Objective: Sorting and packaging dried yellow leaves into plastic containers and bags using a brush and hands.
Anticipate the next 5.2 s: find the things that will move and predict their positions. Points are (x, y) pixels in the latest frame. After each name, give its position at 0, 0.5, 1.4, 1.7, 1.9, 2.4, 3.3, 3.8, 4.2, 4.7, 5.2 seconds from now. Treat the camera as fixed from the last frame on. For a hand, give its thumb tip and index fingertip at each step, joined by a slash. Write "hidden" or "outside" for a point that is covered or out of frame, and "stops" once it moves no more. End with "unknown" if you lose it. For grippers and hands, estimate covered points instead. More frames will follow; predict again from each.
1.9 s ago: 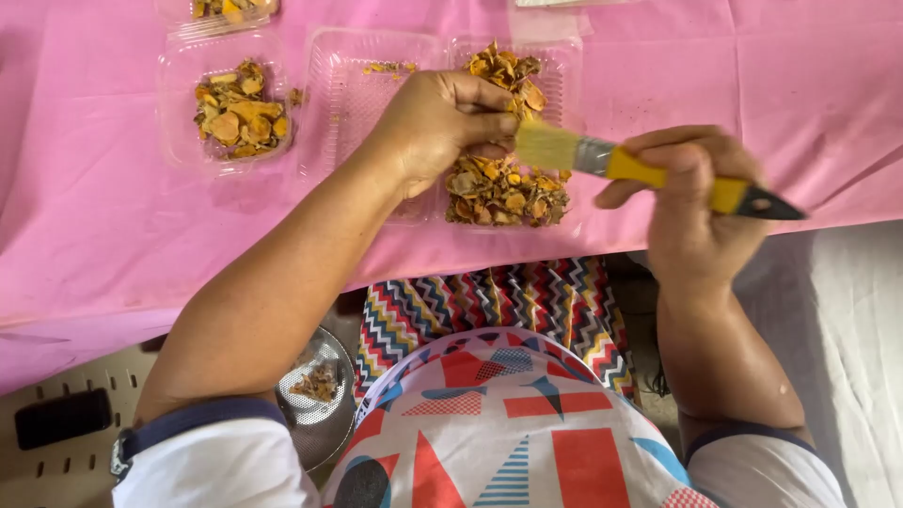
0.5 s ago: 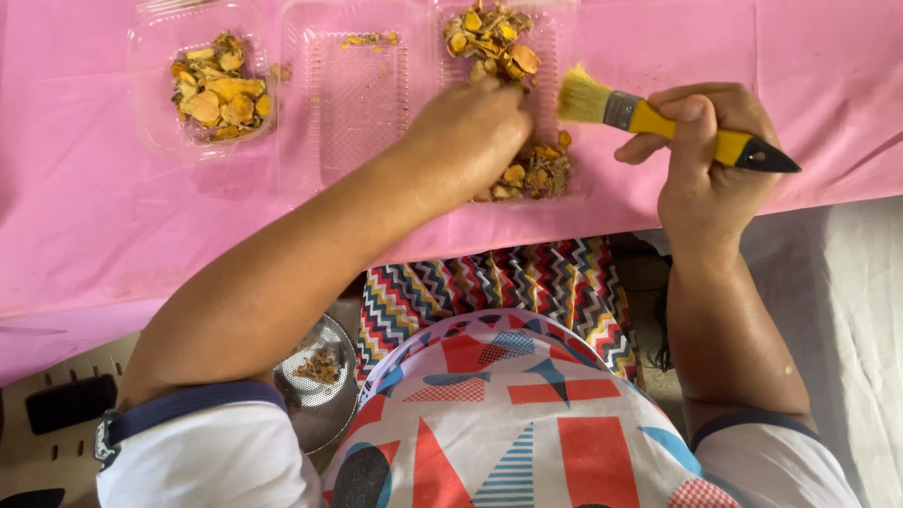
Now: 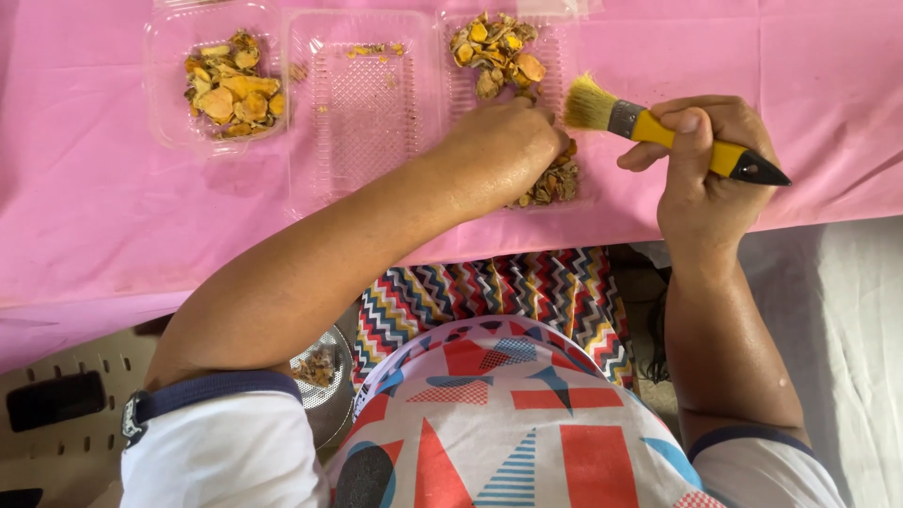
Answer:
yellow-handled paintbrush: (670, 135) (670, 140) (666, 147) (667, 147) (666, 150) (668, 153) (669, 158) (708, 181) (694, 196) (676, 181) (680, 183)
bunch of dried yellow slices: hidden hidden hidden hidden hidden hidden hidden (517, 131) (536, 126) (540, 105) (544, 82)
left hand: (522, 172)/(546, 171) (524, 176)/(527, 178) (476, 175)/(483, 187) (482, 181)/(497, 184) (465, 167)/(483, 177) (480, 156)/(535, 136) (471, 172)/(488, 160) (493, 137)/(536, 103) (500, 127)/(558, 76) (533, 129)/(565, 52) (543, 97)/(540, 33)
right hand: (697, 113)/(670, 123) (694, 116)/(667, 125) (689, 127)/(666, 134) (690, 131)/(665, 133) (689, 133)/(663, 136) (691, 137)/(666, 142) (693, 138)/(666, 149) (761, 167)/(715, 165) (719, 170)/(683, 179) (703, 159)/(672, 168) (723, 180)/(681, 172)

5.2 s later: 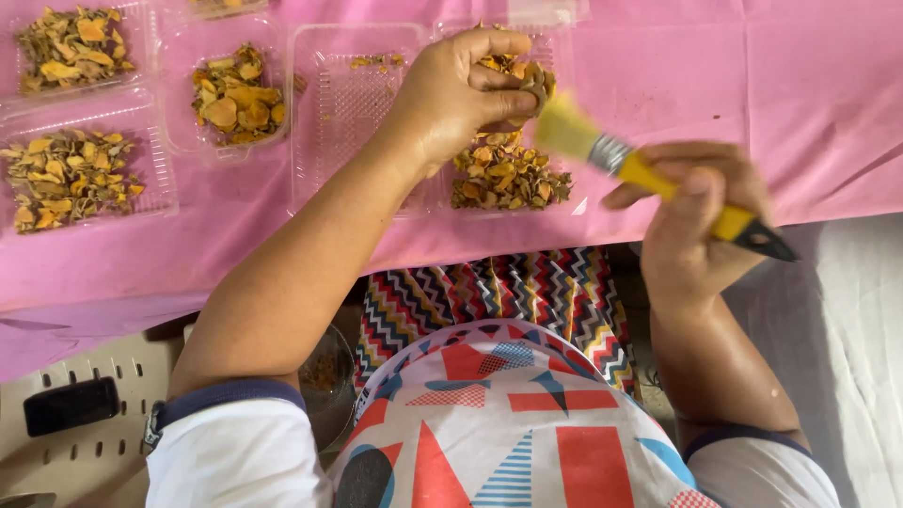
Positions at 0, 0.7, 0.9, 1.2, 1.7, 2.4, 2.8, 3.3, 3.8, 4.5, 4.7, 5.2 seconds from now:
yellow-handled paintbrush: (662, 183) (634, 194) (654, 166) (673, 151) (677, 148) (706, 150) (650, 140) (622, 136) (620, 136) (624, 148) stops
bunch of dried yellow slices: (533, 90) (518, 97) (527, 100) (526, 97) (508, 67) (507, 51) (476, 45) stops
left hand: (533, 105)/(529, 44) (515, 107)/(512, 42) (528, 121)/(529, 44) (531, 120)/(532, 41) (507, 87)/(503, 7) (480, 59)/(496, 46) (492, 131)/(507, 113) (493, 156)/(494, 162) (483, 167)/(504, 183) (457, 172)/(494, 188) (461, 174)/(505, 182) (443, 164)/(500, 179)
right hand: (701, 179)/(664, 173) (668, 186)/(622, 187) (684, 156)/(650, 157) (706, 155)/(673, 150) (736, 156)/(714, 153) (745, 134)/(713, 137) (671, 122)/(651, 131) (632, 115)/(625, 124) (631, 115)/(622, 133) (638, 129)/(628, 145) (641, 132)/(626, 138) (641, 132)/(627, 146)

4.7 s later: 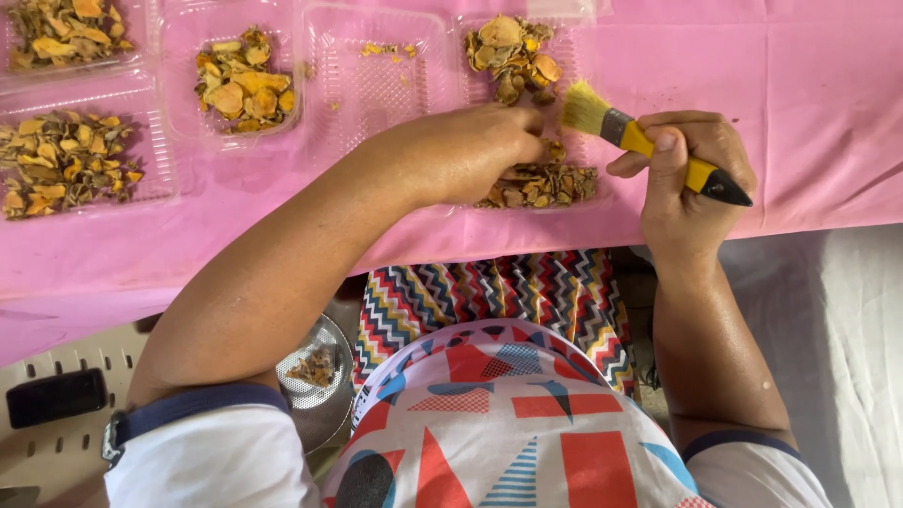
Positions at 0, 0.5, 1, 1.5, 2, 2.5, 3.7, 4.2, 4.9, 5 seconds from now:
yellow-handled paintbrush: (653, 147) (653, 148) (658, 152) (664, 154) (667, 180) (685, 174) (671, 173) (644, 189) (725, 178) (735, 182)
bunch of dried yellow slices: hidden hidden hidden hidden (534, 123) (529, 124) (520, 92) (517, 88) (516, 13) (529, 15)
left hand: (476, 167)/(521, 177) (460, 157)/(517, 174) (498, 170)/(501, 178) (515, 163)/(512, 161) (543, 139)/(554, 134) (536, 142)/(538, 137) (529, 116)/(535, 103) (525, 106)/(522, 94) (511, 21)/outside (490, 32)/(503, 43)
right hand: (672, 131)/(652, 136) (672, 130)/(654, 144) (681, 137)/(657, 145) (686, 136)/(664, 144) (709, 171)/(666, 166) (710, 149)/(674, 155) (710, 163)/(667, 162) (673, 165)/(629, 171) (782, 164)/(727, 165) (794, 163)/(739, 168)

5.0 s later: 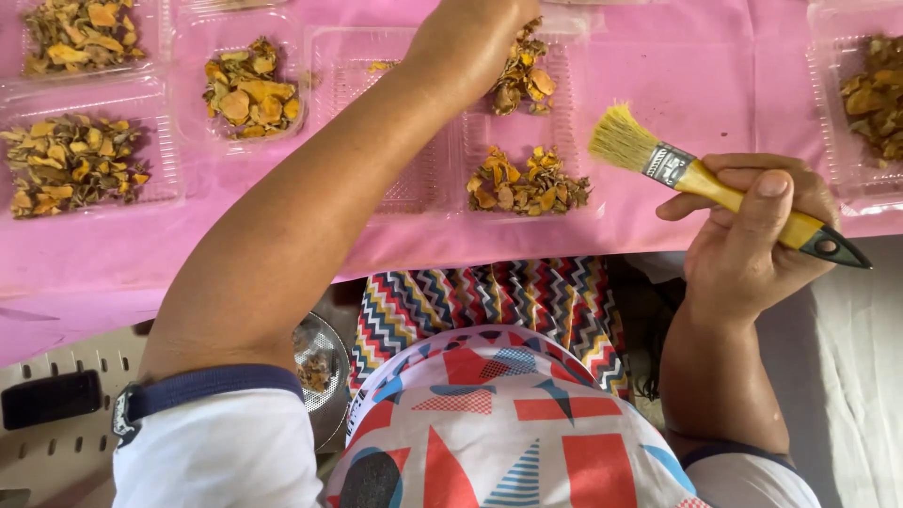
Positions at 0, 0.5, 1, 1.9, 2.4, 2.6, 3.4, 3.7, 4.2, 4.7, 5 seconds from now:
yellow-handled paintbrush: (722, 192) (716, 189) (658, 157) (655, 153) (654, 155) (655, 156) (650, 157) (653, 158) (653, 160) (661, 164) (648, 186)
left hand: (490, 46)/(503, 57) (530, 104)/(553, 51) (509, 167)/(524, 156) (539, 179)/(561, 181) (482, 174)/(545, 195) (505, 176)/(578, 201) (507, 185)/(553, 193) (485, 168)/(498, 192) (486, 175)/(502, 188) (502, 161)/(501, 140) (526, 141)/(530, 151)
right hand: (777, 175)/(727, 179) (760, 169)/(711, 176) (683, 142)/(655, 145) (677, 129)/(651, 136) (676, 133)/(647, 135) (678, 136)/(651, 138) (673, 137)/(647, 141) (675, 141)/(650, 144) (674, 142)/(648, 143) (688, 146)/(663, 152) (681, 178)/(652, 175)

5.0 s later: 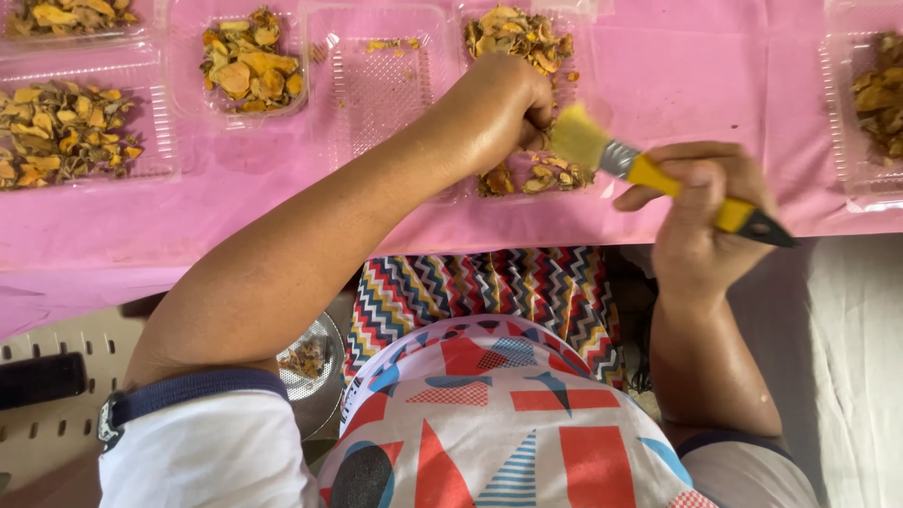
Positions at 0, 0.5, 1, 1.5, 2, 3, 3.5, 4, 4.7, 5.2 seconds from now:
yellow-handled paintbrush: (667, 181) (669, 183) (687, 175) (691, 158) (657, 204) (738, 164) (623, 149) (656, 158) (654, 163) (648, 164)
bunch of dried yellow slices: (542, 135) (550, 119) (537, 132) (545, 114) (538, 102) (517, 23) hidden hidden hidden hidden
left hand: (534, 132)/(538, 142) (544, 127)/(549, 113) (546, 121)/(549, 101) (555, 96)/(553, 87) (544, 85)/(542, 64) outside (548, 30)/(526, 21) (498, 170)/(492, 177) (489, 169)/(536, 192) (487, 173)/(495, 160)
right hand: (703, 173)/(670, 170) (701, 163)/(663, 169) (731, 162)/(680, 163) (748, 150)/(697, 149) (699, 185)/(654, 189) (802, 149)/(742, 153) (624, 147)/(621, 153) (664, 138)/(657, 151) (659, 146)/(655, 154) (654, 149)/(644, 161)

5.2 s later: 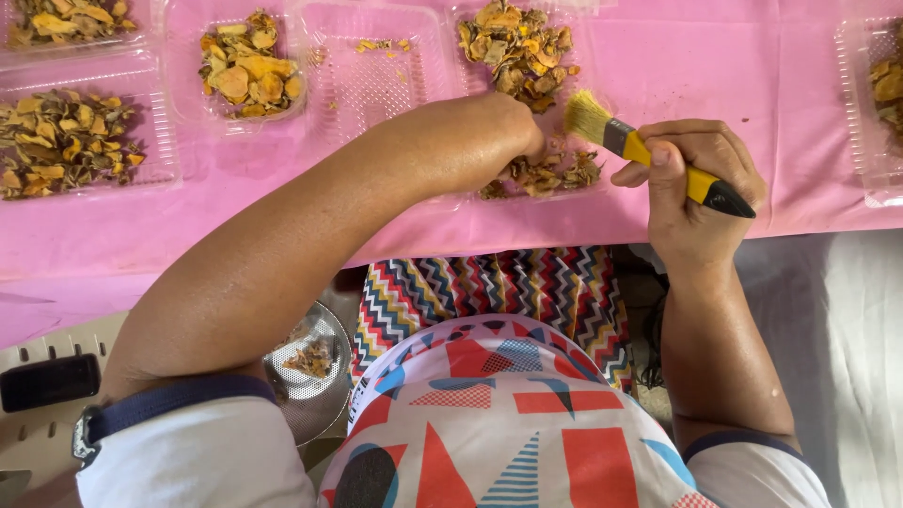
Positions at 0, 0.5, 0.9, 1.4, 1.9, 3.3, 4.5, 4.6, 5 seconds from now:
yellow-handled paintbrush: (656, 157) (651, 159) (695, 165) (667, 182) (678, 176) (633, 202) (693, 140) (693, 141) (684, 140)
bunch of dried yellow slices: hidden hidden (553, 121) (554, 102) (546, 94) (562, 58) hidden hidden hidden
left hand: (490, 170)/(498, 156) (519, 176)/(510, 186) (539, 128)/(552, 138) (553, 111)/(561, 101) (548, 104)/(555, 96) (564, 66)/(575, 54) (472, 92)/(505, 89) unknown
right hand: (663, 141)/(653, 154) (658, 147)/(649, 154) (733, 159)/(699, 152) (710, 163)/(671, 168) (727, 162)/(680, 163) (683, 190)/(643, 187) (732, 123)/(703, 132) (732, 121)/(704, 132) (721, 124)/(689, 131)

